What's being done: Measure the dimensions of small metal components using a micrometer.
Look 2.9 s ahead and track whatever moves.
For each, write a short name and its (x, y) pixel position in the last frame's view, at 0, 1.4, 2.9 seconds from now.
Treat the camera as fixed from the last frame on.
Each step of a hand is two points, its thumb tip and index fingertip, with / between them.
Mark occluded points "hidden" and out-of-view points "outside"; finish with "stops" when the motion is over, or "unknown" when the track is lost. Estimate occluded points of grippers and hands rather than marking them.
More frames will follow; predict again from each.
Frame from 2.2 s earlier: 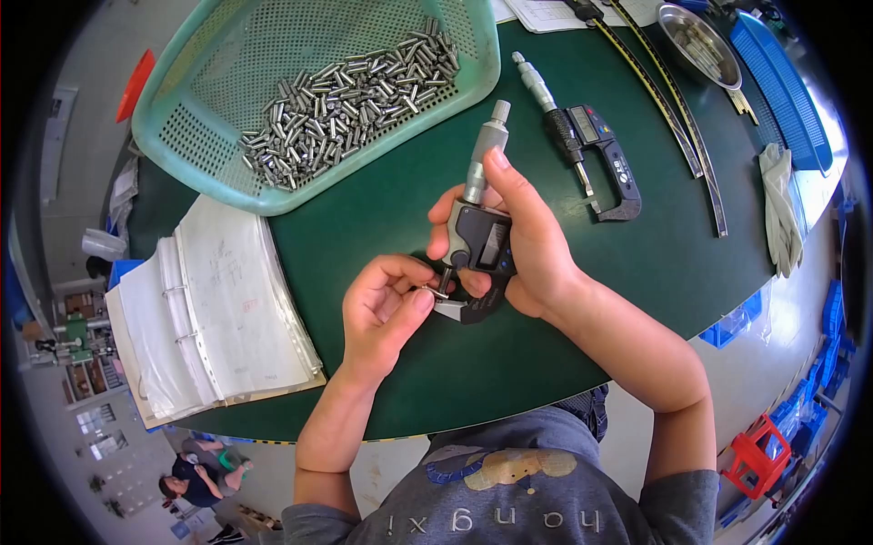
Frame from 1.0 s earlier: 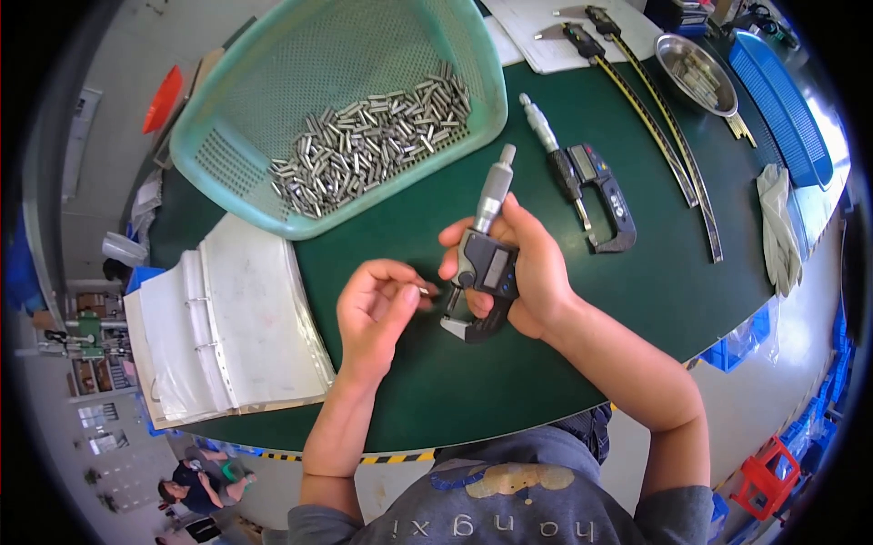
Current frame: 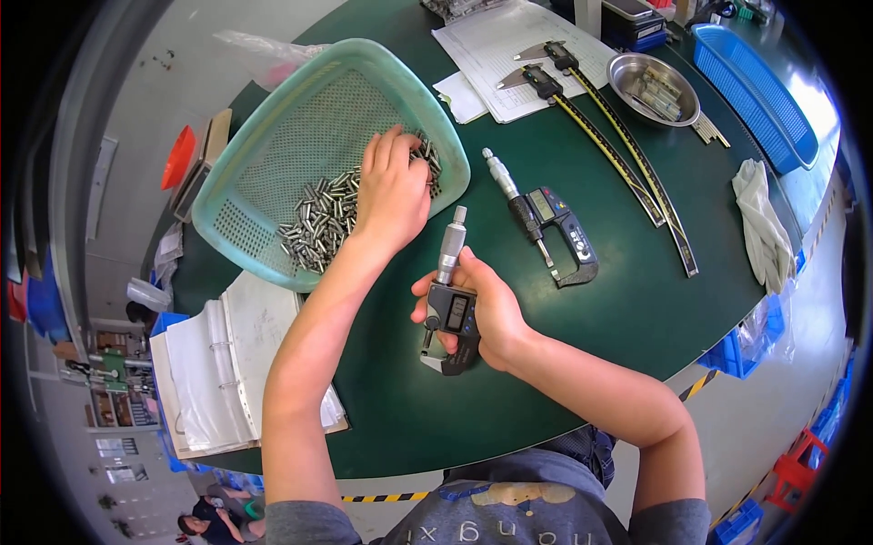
left hand: (422, 182)/(420, 177) (427, 355)/(423, 338) (428, 356)/(426, 344)

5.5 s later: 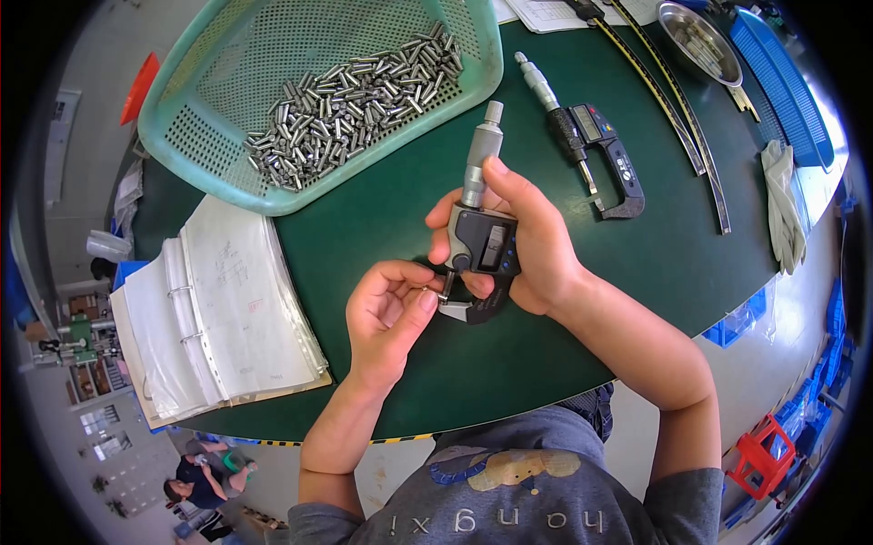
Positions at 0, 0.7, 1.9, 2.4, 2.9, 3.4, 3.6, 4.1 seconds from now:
small steel pin: (439, 296) (379, 189) hidden hidden hidden hidden hidden hidden
small steel pin: hidden hidden (395, 134) (436, 284) (439, 286) (442, 293) stops
left hand: (431, 296)/(425, 274) (364, 183)/(356, 171) (386, 135)/(379, 137) (423, 287)/(415, 279) (426, 287)/(418, 279) (429, 295)/(423, 283) stops

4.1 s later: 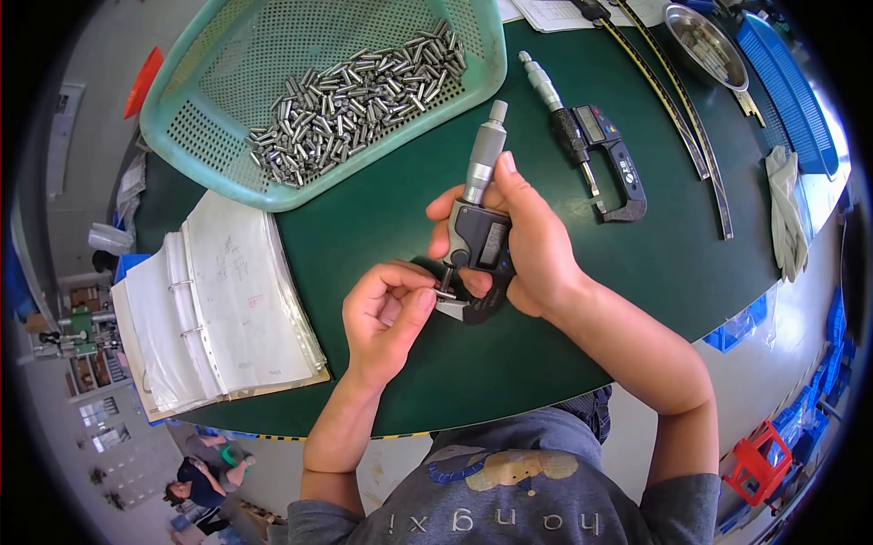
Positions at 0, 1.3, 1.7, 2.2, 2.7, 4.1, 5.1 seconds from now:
left hand: (429, 294)/(426, 284) (428, 298)/(423, 278) (432, 299)/(429, 280) (430, 297)/(427, 283) (429, 295)/(424, 282) (426, 67)/(425, 44) (433, 295)/(431, 269)
right hand: (508, 151)/(442, 219) (514, 149)/(439, 219) (503, 151)/(445, 225) (507, 153)/(440, 223) (506, 154)/(437, 220) (491, 157)/(427, 218) (510, 154)/(442, 221)

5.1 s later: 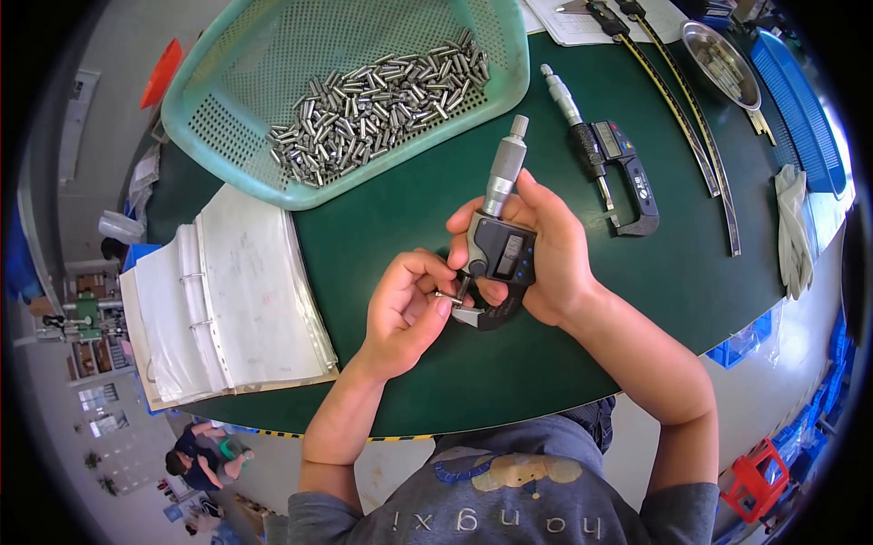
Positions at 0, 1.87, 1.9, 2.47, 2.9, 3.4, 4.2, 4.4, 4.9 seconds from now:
small steel pin: (449, 297) (465, 302) (465, 301) (462, 303) (460, 302) (456, 301) (450, 299) (451, 301) (436, 279)
left hand: (449, 300)/(448, 274) (452, 301)/(446, 288) (452, 301)/(447, 288) (449, 297)/(443, 284) (446, 301)/(439, 283) (446, 300)/(443, 283) (446, 299)/(444, 280) (447, 302)/(445, 281) (426, 272)/(423, 251)

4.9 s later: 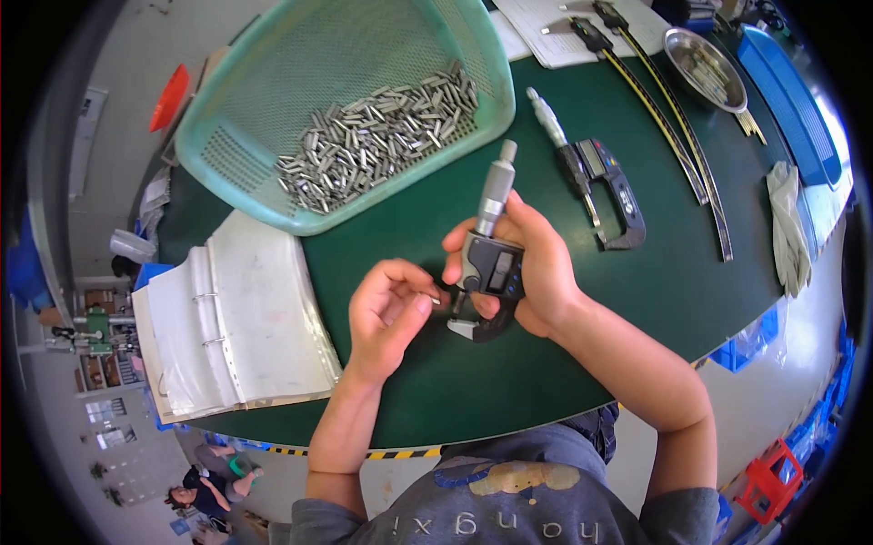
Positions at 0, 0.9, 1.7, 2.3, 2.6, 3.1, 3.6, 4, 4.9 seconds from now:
small steel pin: hidden hidden (410, 244) (449, 309) (451, 310) (451, 311) (450, 311) (458, 315) (458, 319)
left hand: (424, 294)/(421, 274) (442, 111)/(441, 98) (403, 234)/(405, 225) (438, 307)/(436, 295) (439, 307)/(437, 295) (437, 310)/(437, 297) (433, 311)/(435, 301) (443, 315)/(441, 305) (442, 316)/(438, 300)
right hand: (512, 188)/(455, 247) (491, 202)/(440, 250) (514, 189)/(449, 243) stops

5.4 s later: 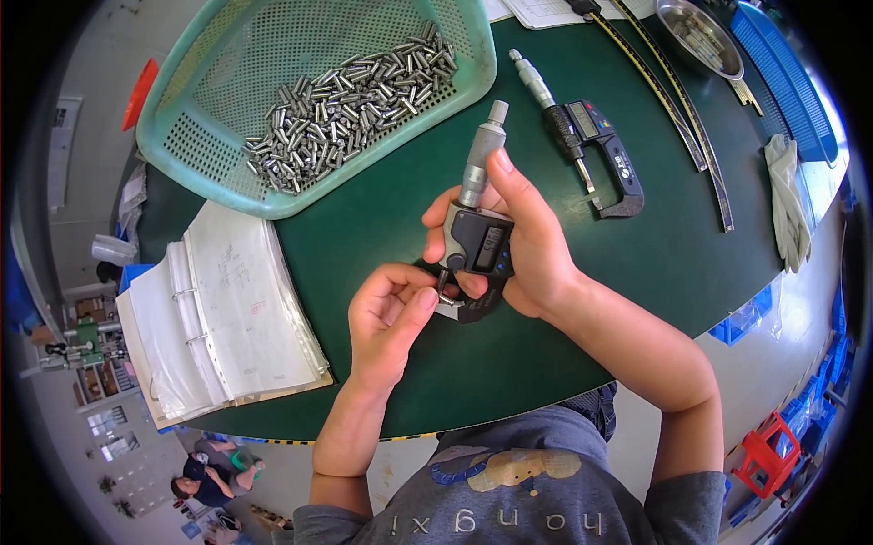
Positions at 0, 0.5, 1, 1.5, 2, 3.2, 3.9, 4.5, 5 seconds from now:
small steel pin: (446, 298) (440, 296) (436, 295) (432, 293) (352, 164) hidden hidden hidden hidden
small steel pin: hidden hidden hidden hidden hidden hidden hidden (394, 214) (432, 286)
left hand: (429, 294)/(426, 280) (424, 296)/(422, 281) (428, 297)/(426, 282) (423, 295)/(420, 280) (342, 163)/(338, 156) (438, 71)/(438, 53) (433, 75)/(426, 68) (379, 210)/(380, 199) (419, 284)/(417, 272)

